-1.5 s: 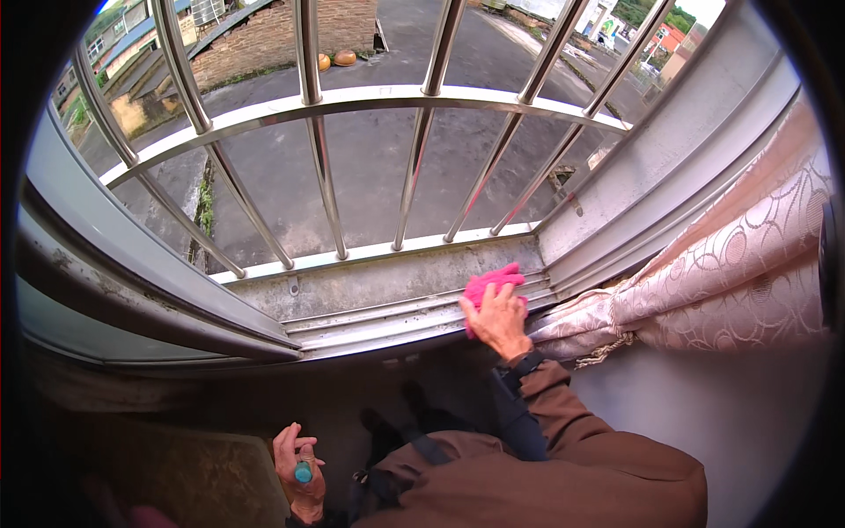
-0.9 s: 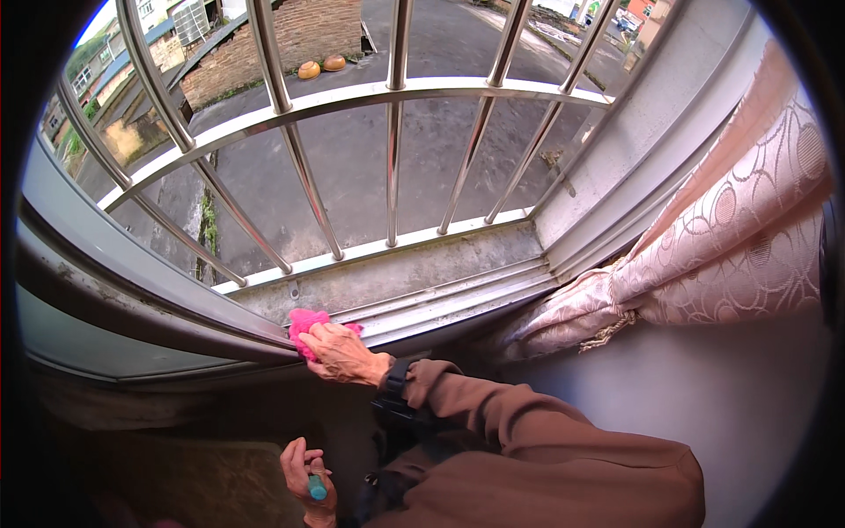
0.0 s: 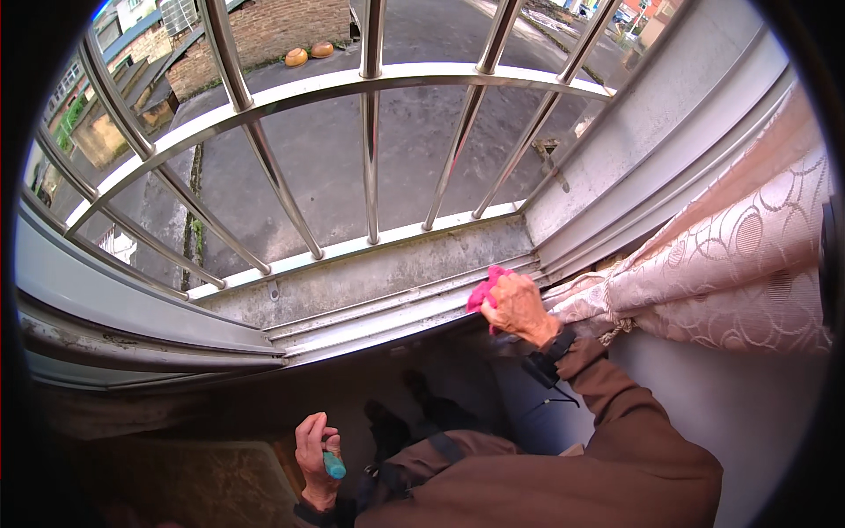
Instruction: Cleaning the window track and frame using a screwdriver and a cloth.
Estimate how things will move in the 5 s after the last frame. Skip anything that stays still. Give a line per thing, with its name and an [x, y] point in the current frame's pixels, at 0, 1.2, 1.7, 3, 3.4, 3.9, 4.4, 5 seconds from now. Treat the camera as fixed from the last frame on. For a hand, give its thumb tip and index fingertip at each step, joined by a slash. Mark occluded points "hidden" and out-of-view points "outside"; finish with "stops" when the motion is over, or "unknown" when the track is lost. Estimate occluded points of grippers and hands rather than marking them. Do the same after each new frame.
pink cleaning cloth: [487, 290] [406, 314] [494, 277] [301, 311] [296, 309] [442, 279] [503, 254] [505, 264]
teal-handled screwdriver: [333, 465] [319, 472] [337, 466] [318, 487] [329, 483] [330, 473] [332, 467] [323, 477]
left hand: [339, 434]/[325, 414] [317, 446]/[305, 429] [333, 437]/[321, 421] [316, 464]/[302, 450] [329, 458]/[312, 445] [331, 448]/[316, 433] [337, 441]/[324, 426] [325, 450]/[310, 435]
right hand: [486, 302]/[496, 299] [431, 309]/[433, 302] [521, 260]/[541, 231] [291, 342]/[298, 334] [290, 346]/[293, 338] [462, 297]/[468, 291] [498, 275]/[522, 267] [523, 268]/[521, 264]

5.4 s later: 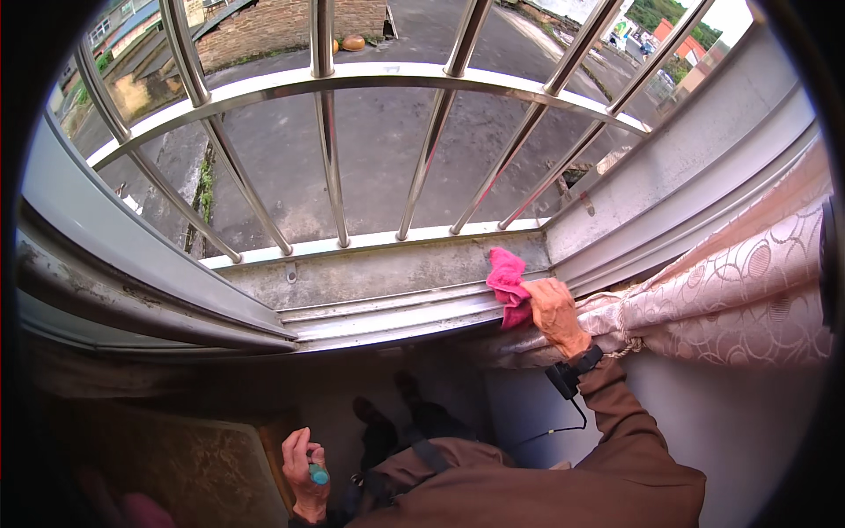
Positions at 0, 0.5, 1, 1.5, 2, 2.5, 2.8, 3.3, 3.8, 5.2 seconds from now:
pink cleaning cloth: [508, 284] [561, 264] [519, 284] [515, 285] [407, 298] [331, 305] [322, 301] [477, 284] [517, 270] [368, 294]
teal-handled screwdriver: [317, 473] [322, 469] [328, 467] [325, 465] [323, 475] [304, 482] [310, 479] [314, 475] [322, 474] [335, 482]
left hand: [322, 447]/[306, 430] [329, 443]/[316, 425] [335, 440]/[320, 422] [334, 439]/[318, 419] [325, 450]/[312, 432] [309, 458]/[293, 441] [314, 457]/[298, 441] [320, 452]/[303, 435] [328, 449]/[311, 432] [336, 457]/[318, 443]
right hand: [531, 298]/[524, 284] [606, 251]/[614, 233] [538, 311]/[545, 299] [508, 326]/[536, 314] [373, 357]/[394, 344] [304, 361]/[318, 359] [310, 315]/[328, 320] [522, 262]/[506, 259] [512, 278]/[530, 263] [393, 316]/[390, 304]

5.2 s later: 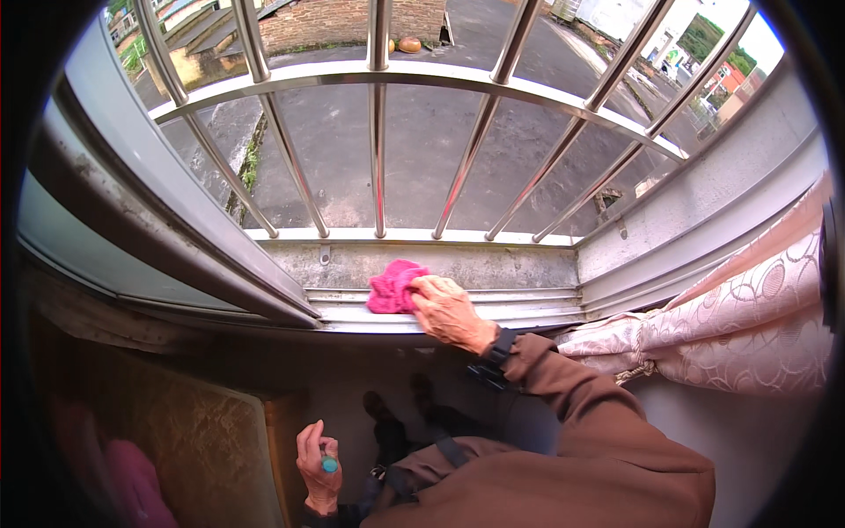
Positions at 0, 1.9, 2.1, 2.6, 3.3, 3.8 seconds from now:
pink cleaning cloth: [396, 286] [417, 243] [362, 260] [346, 264] [424, 244] [368, 282]
teal-handled screwdriver: [329, 463] [271, 471] [274, 476] [298, 490] [297, 478] [304, 487]
left hand: [336, 439]/[320, 422] [273, 454]/[257, 440] [277, 459]/[259, 443] [301, 477]/[282, 465] [301, 464]/[282, 453] [307, 468]/[291, 458]
right hand: [417, 312]/[416, 299] [404, 248]/[403, 236] [345, 288]/[344, 280] [337, 309]/[332, 298] [434, 241]/[427, 226] [361, 315]/[365, 303]

